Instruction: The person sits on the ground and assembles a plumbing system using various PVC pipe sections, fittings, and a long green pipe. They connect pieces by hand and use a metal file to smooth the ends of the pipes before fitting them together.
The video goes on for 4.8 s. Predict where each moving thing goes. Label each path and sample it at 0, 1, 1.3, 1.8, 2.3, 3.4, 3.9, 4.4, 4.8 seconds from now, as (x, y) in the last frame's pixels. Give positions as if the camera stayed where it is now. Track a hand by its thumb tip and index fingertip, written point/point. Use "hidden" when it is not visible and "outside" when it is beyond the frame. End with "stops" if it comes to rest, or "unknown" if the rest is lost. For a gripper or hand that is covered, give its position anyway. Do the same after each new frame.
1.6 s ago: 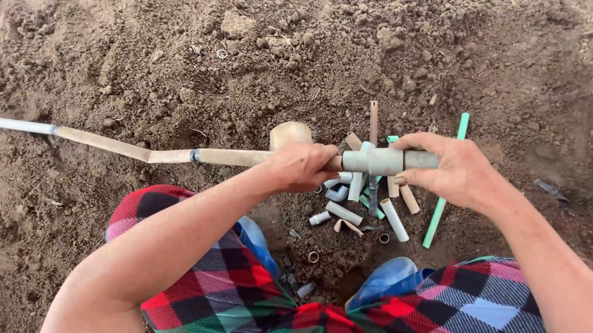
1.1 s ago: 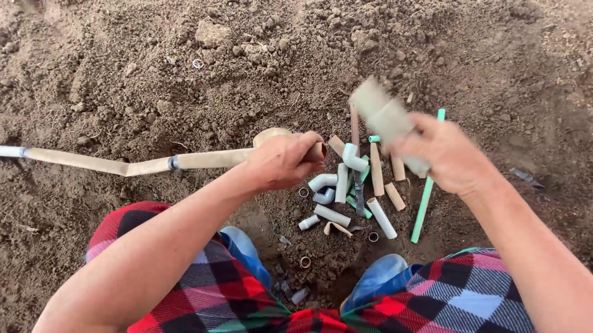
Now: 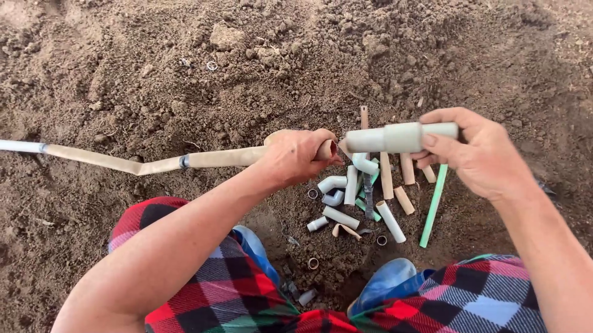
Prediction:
long beige and white hose: (184, 161) (185, 156) (179, 151) (183, 150) (196, 151) (157, 150) (159, 162) (190, 182) (203, 175)
grey stepped PVC coupling: (401, 138) (365, 146) (363, 146) (365, 141) (366, 146) (274, 153) (272, 172) (299, 204) (309, 202)
left hand: (336, 154)/(326, 148) (256, 181)/(252, 149) (229, 162)/(223, 154) (247, 165)/(241, 153) (267, 171)/(255, 158) (239, 164)/(233, 152) (245, 151)/(252, 140) (300, 210)/(304, 187) (369, 234)/(368, 203)
right hand: (426, 139)/(418, 121) (389, 155)/(388, 136) (384, 150)/(384, 130) (380, 146)/(385, 125) (376, 162)/(383, 134) (385, 193)/(383, 152) (395, 216)/(398, 196) (353, 223)/(355, 213) (333, 218)/(337, 223)

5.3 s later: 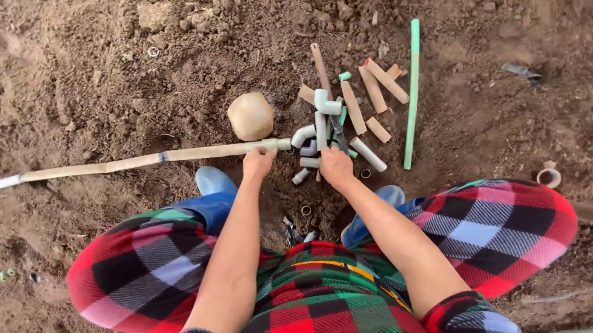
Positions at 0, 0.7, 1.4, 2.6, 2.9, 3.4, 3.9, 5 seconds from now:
long beige and white hose: (163, 156) (148, 155) (165, 155) (171, 153) (167, 155) (160, 156) (152, 159) (147, 167)
grey stepped PVC coupling: (268, 145) (267, 148) (256, 131) (261, 134) (259, 136) (255, 136) (251, 138) (250, 139)
short grey PVC pipe: (321, 130) (314, 137) (316, 125) (347, 133) stops
pale PVC elbow fitting: (324, 105) (324, 105) (324, 105) (324, 105) (334, 108) (322, 110) (305, 122) (289, 133)
left hand: (273, 149)/(264, 150) (260, 141)/(259, 155) (244, 117)/(255, 125) (252, 120)/(260, 130) (252, 124)/(260, 132) (250, 125)/(257, 133) (248, 124)/(254, 133) (257, 122)/(261, 132)
right hand: (323, 157)/(328, 159) (308, 154)/(325, 148) (300, 128)/(308, 123) (314, 145)/(316, 146) (312, 130)/(315, 124) (318, 131)/(323, 118) (312, 118)/(306, 117) (282, 139)/(290, 128)

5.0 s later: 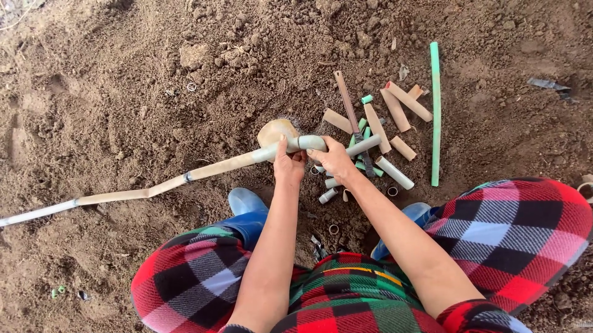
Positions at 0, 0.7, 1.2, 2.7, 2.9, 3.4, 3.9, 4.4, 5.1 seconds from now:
long beige and white hose: (186, 178) (188, 166) (188, 168) (191, 164) (192, 164) (192, 166) (190, 167) (188, 170) (188, 172)
grey stepped PVC coupling: (276, 150) (283, 139) (287, 142) (286, 145) (287, 146) (288, 148) (286, 149) (282, 149) (281, 153)
pale PVC elbow fitting: (314, 142) (315, 135) (327, 150) (315, 137) (315, 134) (316, 136) (316, 139) (328, 146) (332, 145)
left hand: (283, 133)/(287, 142) (300, 135)/(303, 134) (301, 136)/(302, 134) (295, 135)/(295, 149) (296, 135)/(296, 150) (297, 138)/(296, 151) (296, 138)/(294, 153) (292, 139)/(292, 155) (290, 142)/(294, 156)
right hand: (307, 149)/(315, 138) (316, 145)/(327, 128) (333, 152)/(332, 145) (310, 150)/(329, 132) (309, 144)/(328, 129) (309, 151)/(325, 132) (311, 149)/(324, 133) (339, 147)/(350, 143) (412, 121)/(423, 113)

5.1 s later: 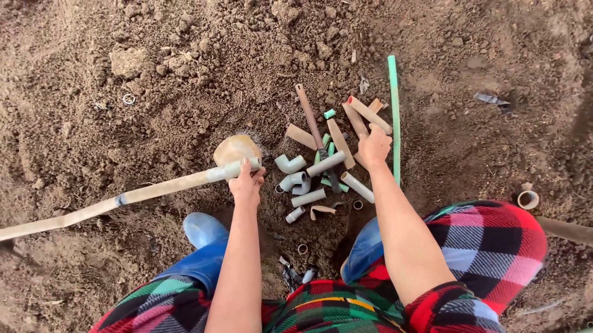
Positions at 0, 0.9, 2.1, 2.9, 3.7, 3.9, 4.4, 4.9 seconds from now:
long beige and white hose: (120, 200) (123, 197) (120, 190) (122, 188) (118, 190) (126, 189) (130, 192) (136, 190)
grey stepped PVC coupling: (233, 169) (236, 166) (236, 161) (237, 162) (234, 162) (238, 162) (241, 156) (251, 153)
long green pipe: (396, 120) (394, 112) (381, 87) (346, 137) (317, 137) (323, 133) (323, 131) (335, 126)
metal file blade with black wrapped handle: (317, 136) (317, 136) (317, 136) (317, 136) (317, 136) (317, 136) (317, 136) (325, 124)
left hand: (244, 159)/(248, 171) (243, 157)/(250, 167) (249, 153)/(248, 167) (248, 153)/(247, 168) (243, 152)/(243, 167) (244, 151)/(246, 166) (244, 147)/(238, 164) (279, 165)/(269, 167)
right hand: (363, 136)/(372, 128) (370, 134)/(377, 132) (328, 91)/(329, 100) (297, 145)/(297, 148) (292, 140)/(289, 151) (286, 147)/(285, 151) (341, 162)/(339, 160) (337, 170)/(342, 166)

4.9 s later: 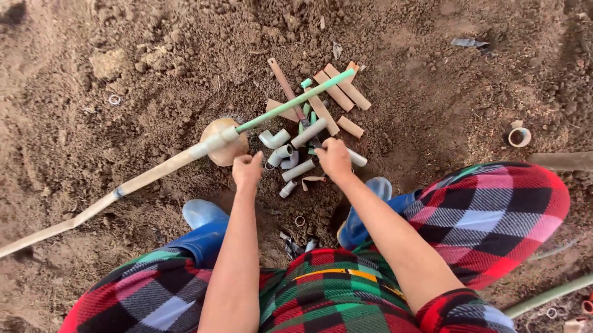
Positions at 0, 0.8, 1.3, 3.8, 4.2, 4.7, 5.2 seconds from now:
pale PVC elbow fitting: (273, 140) (273, 140) (273, 140) hidden (277, 147) (282, 116) (309, 123)
metal file blade with black wrapped handle: (296, 106) (309, 116) (392, 140) hidden (375, 23) (367, 38) (360, 39)
left hand: (257, 155)/(251, 159) (268, 161)/(257, 162) (266, 160)/(257, 159) (285, 149)/(284, 143) (269, 159)/(270, 149) (296, 135)/(292, 125) (273, 173)/(274, 155)
right hand: (318, 152)/(324, 146) (331, 147)/(336, 140) (423, 146)/(420, 146) unknown

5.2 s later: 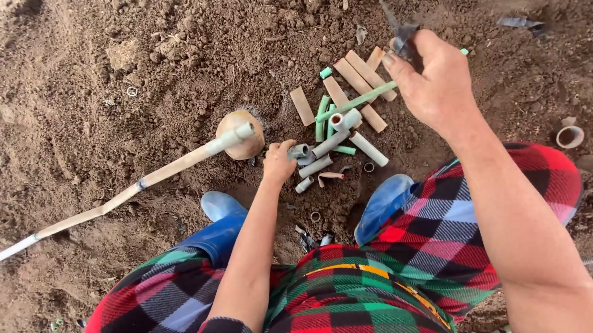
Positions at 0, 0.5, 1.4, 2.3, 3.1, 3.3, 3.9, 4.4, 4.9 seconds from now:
grey PVC elbow fitting: (298, 151) (293, 131) (242, 81) (263, 85) (246, 85) (271, 90) (269, 94) (251, 92) (254, 88)
metal file blade with black wrapped handle: (395, 25) (367, 32) (266, 88) (282, 61) (270, 80) (278, 66) (276, 71) (269, 89) (267, 91)
left hand: (292, 161)/(293, 143) (300, 137)/(290, 125) (249, 77)/(245, 71) (271, 83)/(263, 74) (253, 78)/(247, 72) (274, 86)/(268, 78) (268, 90)/(263, 84) (260, 88)/(252, 81) (259, 85)/(254, 80)
right hand: (390, 62)/(395, 57) (376, 73)/(379, 68) (313, 128)/(311, 109) (323, 108)/(315, 88) (327, 126)/(319, 104) (325, 119)/(317, 100) (322, 117)/(313, 99) (319, 128)/(311, 108) (324, 132)/(314, 111)

